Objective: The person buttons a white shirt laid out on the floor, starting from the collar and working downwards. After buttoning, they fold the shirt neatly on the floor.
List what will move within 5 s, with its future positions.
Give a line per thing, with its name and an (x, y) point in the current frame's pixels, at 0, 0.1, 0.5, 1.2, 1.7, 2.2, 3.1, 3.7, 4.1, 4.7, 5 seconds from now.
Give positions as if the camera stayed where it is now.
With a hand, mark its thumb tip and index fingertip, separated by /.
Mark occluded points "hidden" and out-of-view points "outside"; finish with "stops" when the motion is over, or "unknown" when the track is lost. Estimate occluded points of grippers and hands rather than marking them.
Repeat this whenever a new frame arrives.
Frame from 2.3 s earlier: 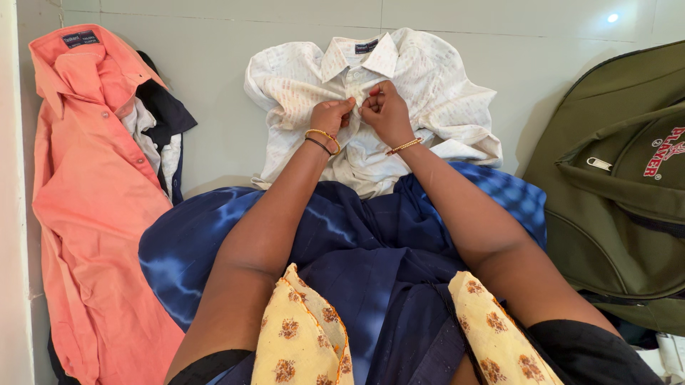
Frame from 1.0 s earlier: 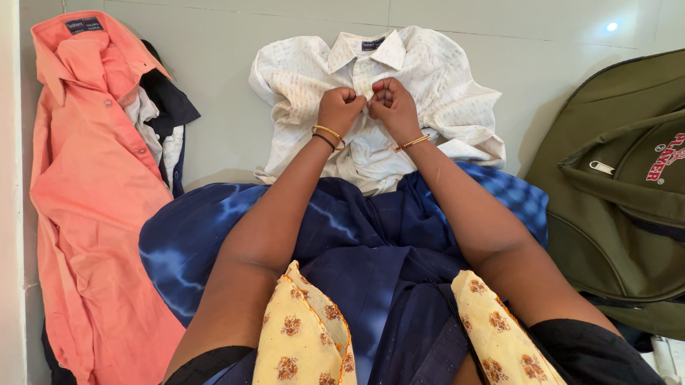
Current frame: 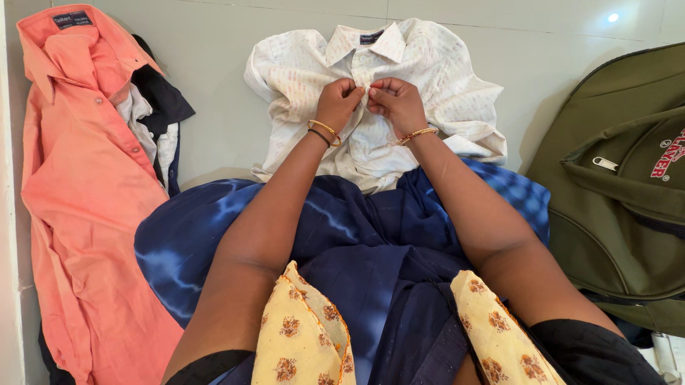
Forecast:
left hand: (363, 88)/(358, 99) (363, 89)/(357, 97) (371, 95)/(369, 91) (371, 102)/(365, 102) (370, 120)/(361, 116) (367, 131)/(354, 128) (372, 102)/(364, 105) (370, 99)/(364, 106) (369, 99)/(365, 104) (372, 96)/(364, 105) (369, 94)/(365, 98)
right hand: (373, 89)/(372, 88) (371, 91)/(372, 87) (380, 87)/(388, 71) (388, 105)/(392, 91) (383, 94)/(387, 100) (395, 114)/(395, 109) (383, 102)/(383, 103) (379, 102)/(379, 100) (376, 98)/(377, 101) (372, 100)/(378, 99) (371, 103)/(378, 100)

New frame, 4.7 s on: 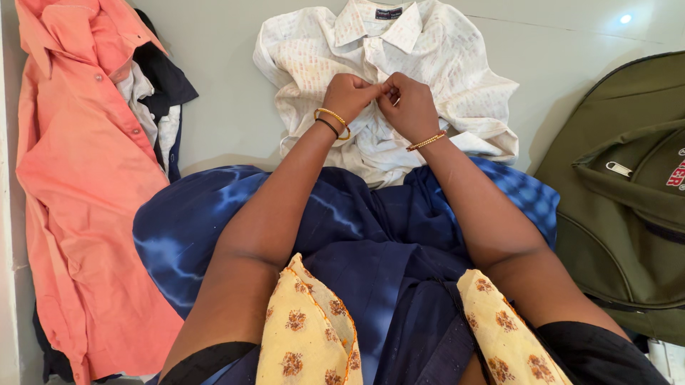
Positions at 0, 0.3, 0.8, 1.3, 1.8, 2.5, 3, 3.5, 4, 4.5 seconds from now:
left hand: (379, 90)/(371, 99) (376, 87)/(372, 92) (374, 73)/(377, 79) (374, 76)/(378, 79) (378, 74)/(379, 83) (376, 76)/(370, 83) (375, 75)/(372, 84) (373, 75)/(372, 85) (377, 76)/(378, 86) (379, 78)/(380, 89)
right hand: (380, 94)/(386, 93) (378, 97)/(385, 94) (379, 86)/(382, 89) (379, 86)/(382, 90) (381, 85)/(384, 89) (379, 85)/(382, 91) (378, 85)/(380, 89) (381, 82)/(382, 86) (389, 74)/(387, 87) (392, 71)/(390, 84)

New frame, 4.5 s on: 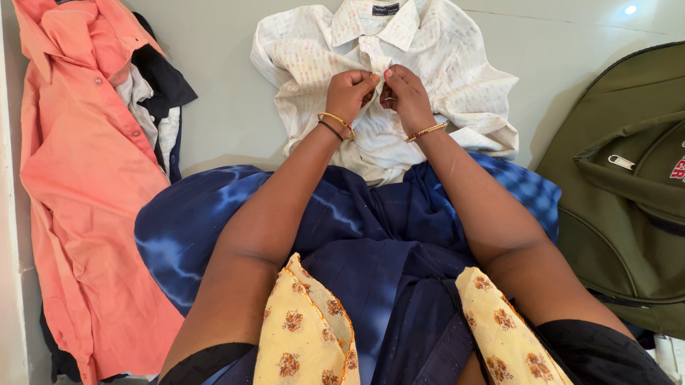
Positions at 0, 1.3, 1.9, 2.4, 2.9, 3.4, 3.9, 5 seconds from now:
left hand: (376, 77)/(377, 89) (389, 92)/(375, 100) (376, 79)/(376, 76) (378, 78)/(372, 83) (381, 80)/(372, 86) (380, 82)/(370, 89) (381, 84)/(371, 92) (374, 92)/(365, 97)
right hand: (389, 70)/(387, 83) (406, 56)/(404, 58) (386, 76)/(388, 78) (397, 75)/(407, 73) (389, 78)/(392, 79) (386, 78)/(383, 84) (385, 83)/(390, 94) (380, 90)/(381, 93)

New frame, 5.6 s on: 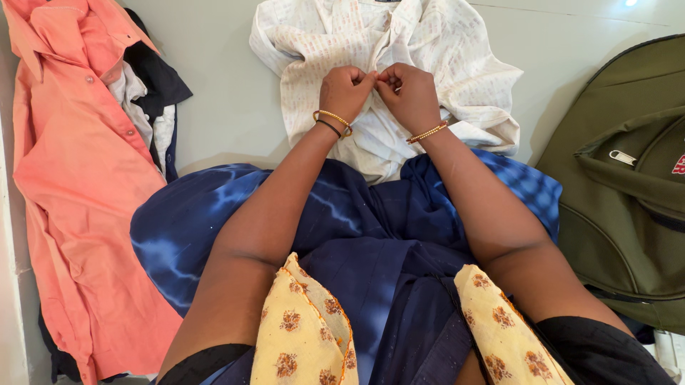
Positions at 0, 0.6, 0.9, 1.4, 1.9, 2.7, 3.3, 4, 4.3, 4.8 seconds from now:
left hand: (376, 73)/(365, 90) (372, 67)/(366, 85) (373, 66)/(364, 86) (374, 65)/(365, 84) (375, 68)/(369, 76) (371, 67)/(370, 76) (373, 65)/(372, 75) (376, 65)/(372, 74) (394, 85)/(379, 89) (378, 75)/(375, 71)
right hand: (377, 81)/(383, 81) (377, 82)/(376, 79) (381, 79)/(378, 79) (381, 77)/(381, 77) (380, 79)/(379, 78) (377, 78)/(377, 79) (385, 63)/(380, 75) (380, 69)/(382, 79) (409, 44)/(409, 56) (396, 59)/(392, 51)

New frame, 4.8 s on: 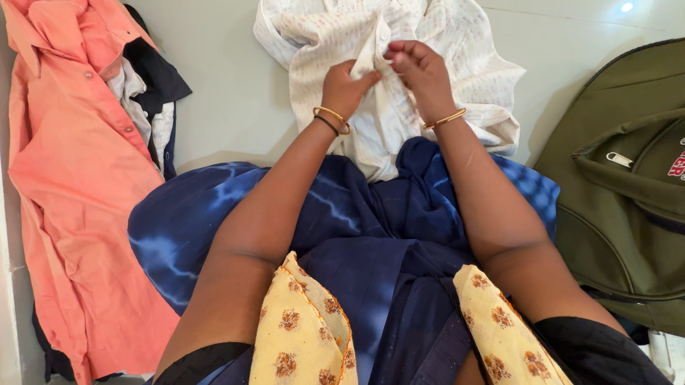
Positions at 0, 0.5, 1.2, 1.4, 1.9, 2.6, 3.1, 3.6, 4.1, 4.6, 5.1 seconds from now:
left hand: (379, 74)/(375, 70) (374, 68)/(371, 74) (381, 80)/(379, 76) (378, 77)/(366, 83) (368, 70)/(361, 73) (376, 75)/(358, 80) (369, 77)/(354, 81) (374, 78)/(364, 89) (371, 72)/(365, 72) (372, 74)/(364, 78) (372, 73)/(366, 80)
right hand: (397, 58)/(393, 50) (389, 73)/(394, 80) (383, 73)/(389, 75) (382, 69)/(384, 68) (374, 77)/(371, 77) (378, 74)/(376, 74) (374, 78)/(375, 80) (383, 71)/(383, 77) (379, 74)/(381, 79) (377, 77)/(379, 79) (385, 72)/(377, 77)

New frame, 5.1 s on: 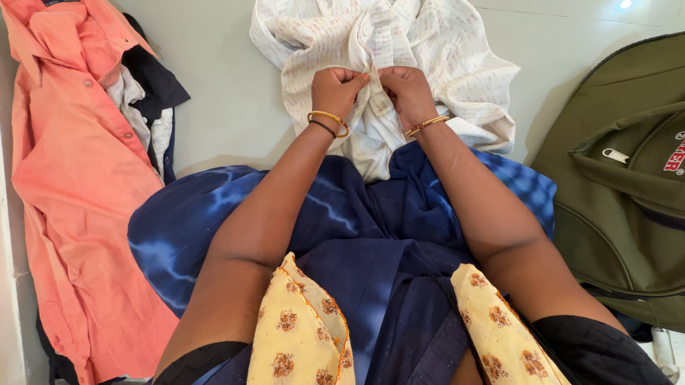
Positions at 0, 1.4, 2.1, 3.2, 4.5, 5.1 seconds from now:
right hand: (381, 74)/(374, 79) (367, 88)/(375, 79) (366, 85)/(374, 76) (371, 83)/(371, 76) (371, 82)/(373, 71) (377, 68)/(370, 73)

